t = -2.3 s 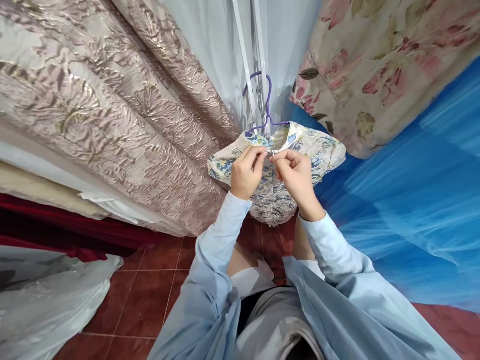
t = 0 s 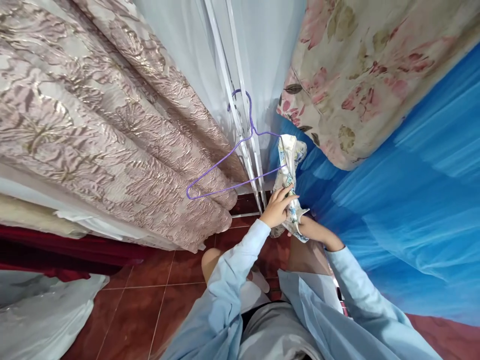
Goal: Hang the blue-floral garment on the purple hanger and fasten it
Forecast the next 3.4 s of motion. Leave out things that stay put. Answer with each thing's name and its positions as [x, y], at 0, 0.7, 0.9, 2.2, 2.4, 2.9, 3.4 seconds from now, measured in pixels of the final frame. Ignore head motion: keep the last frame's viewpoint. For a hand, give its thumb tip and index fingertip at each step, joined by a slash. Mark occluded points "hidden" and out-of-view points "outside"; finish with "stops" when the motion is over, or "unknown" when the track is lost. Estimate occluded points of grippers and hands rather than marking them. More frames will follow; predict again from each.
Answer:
white blue-floral garment: [289, 180] [302, 235] [302, 239] [262, 212] [262, 208] [261, 211] [266, 214]
purple wire hanger: [247, 155] [247, 155] [247, 155] [262, 138] [263, 138] [275, 138] [272, 145]
left hand: [284, 209]/[299, 195] [285, 245]/[285, 234] [269, 239]/[267, 238] [204, 158]/[206, 156] [203, 164]/[204, 161] [221, 162]/[225, 161] [226, 169]/[226, 168]
right hand: [289, 226]/[285, 224] [316, 234]/[307, 220] [331, 233]/[320, 214] [280, 234]/[279, 236] [279, 224]/[276, 225] [280, 218]/[274, 208] [288, 215]/[283, 208]

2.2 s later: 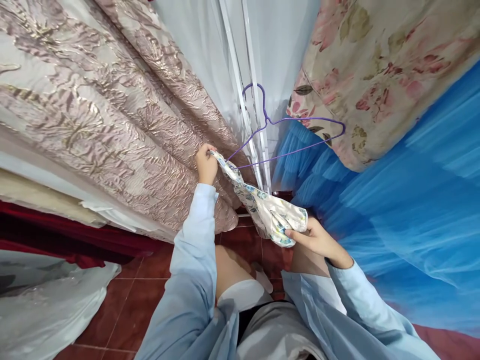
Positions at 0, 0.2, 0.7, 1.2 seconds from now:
purple wire hanger: [271, 138] [272, 138] [284, 138] [281, 145]
left hand: [214, 156]/[216, 154] [213, 162]/[214, 160] [230, 161]/[234, 160] [234, 168]/[235, 166]
right hand: [286, 232]/[285, 235] [285, 223]/[282, 224] [286, 217]/[281, 207] [294, 214]/[289, 207]

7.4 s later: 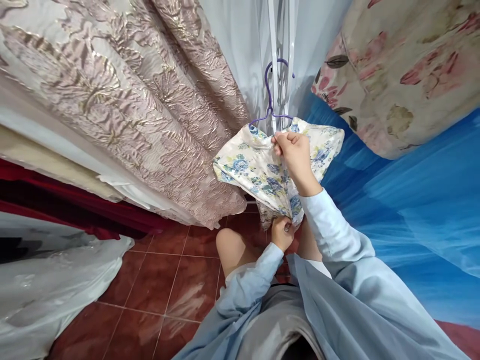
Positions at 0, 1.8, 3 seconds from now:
white blue-floral garment: [271, 170] [295, 190] [292, 188]
left hand: [292, 224]/[291, 227] [256, 186]/[261, 183] [253, 197]/[257, 197]
right hand: [273, 131]/[274, 148] [272, 202]/[277, 186] [310, 136]/[318, 144]

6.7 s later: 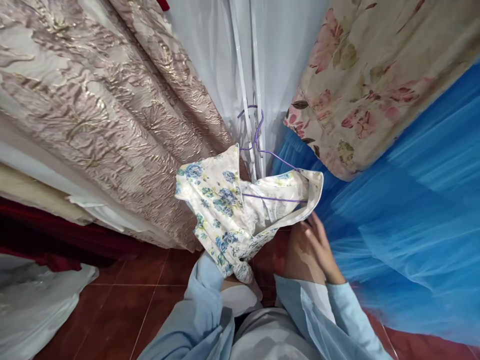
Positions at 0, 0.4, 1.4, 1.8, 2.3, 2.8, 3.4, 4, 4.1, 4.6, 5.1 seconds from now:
white blue-floral garment: [244, 212] [248, 206] [266, 200] [259, 204] [264, 194] [266, 196] [269, 193] [269, 192] [268, 190] [271, 196] [270, 191]
purple wire hanger: hidden [254, 162] [256, 152] stops
right hand: [308, 230]/[312, 212] [306, 184]/[299, 178] [273, 144]/[272, 147] [299, 171]/[302, 163] [255, 235]/[258, 235] [255, 235]/[256, 236] [259, 237]/[264, 245] [265, 239]/[265, 241] [264, 237]/[265, 242] [269, 238]/[272, 245] [268, 228]/[269, 227]

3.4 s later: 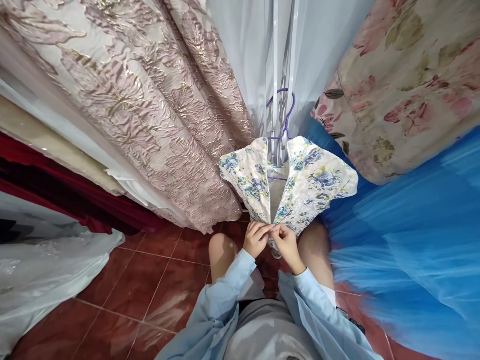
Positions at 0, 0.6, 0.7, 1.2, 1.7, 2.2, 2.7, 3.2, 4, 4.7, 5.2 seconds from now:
white blue-floral garment: [285, 187] [285, 186] [284, 184] [289, 190] [288, 185] [281, 188] [283, 192] [287, 193] [289, 181] [281, 189] [306, 195]
left hand: [268, 232]/[273, 227] [278, 231]/[280, 232] [277, 224]/[280, 226] [277, 121]/[274, 125] [283, 163]/[284, 161] [278, 166]/[284, 165] [283, 168]/[277, 167] [289, 170]/[286, 177] [288, 198]/[282, 206] [215, 157]/[215, 153] [288, 204]/[286, 197]
right hand: [270, 229]/[275, 238] [276, 232]/[276, 234] [275, 230]/[276, 235] [280, 232]/[283, 239] [281, 222]/[281, 221] [289, 169]/[293, 156] [288, 169]/[284, 169] [290, 170]/[288, 170] [308, 153]/[302, 157] [359, 149]/[347, 158] [344, 155]/[338, 164]

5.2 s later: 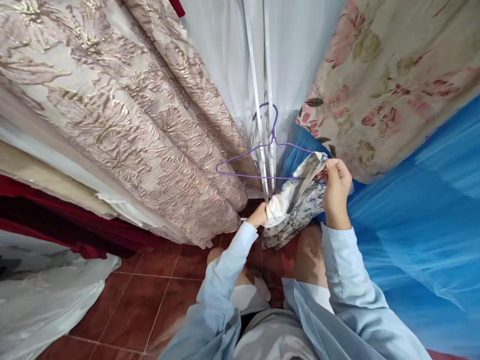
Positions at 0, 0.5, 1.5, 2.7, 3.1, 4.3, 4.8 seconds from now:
white blue-floral garment: [299, 200] [313, 213] [306, 252] [268, 215] [276, 221] [285, 204] [279, 198]
purple wire hanger: [271, 156] [271, 156] [271, 156] [283, 148] [287, 149] [269, 156] [271, 153]
left hand: [283, 210]/[281, 203] [303, 224]/[314, 209] [266, 245]/[263, 248] [234, 162]/[237, 166] [248, 168]/[247, 174] [238, 161]/[237, 154] [223, 169]/[223, 163]
right hand: [329, 160]/[324, 169] [305, 223]/[301, 217] [336, 221]/[334, 228] [292, 224]/[287, 223] [308, 213]/[303, 209] [337, 180]/[335, 188] unknown

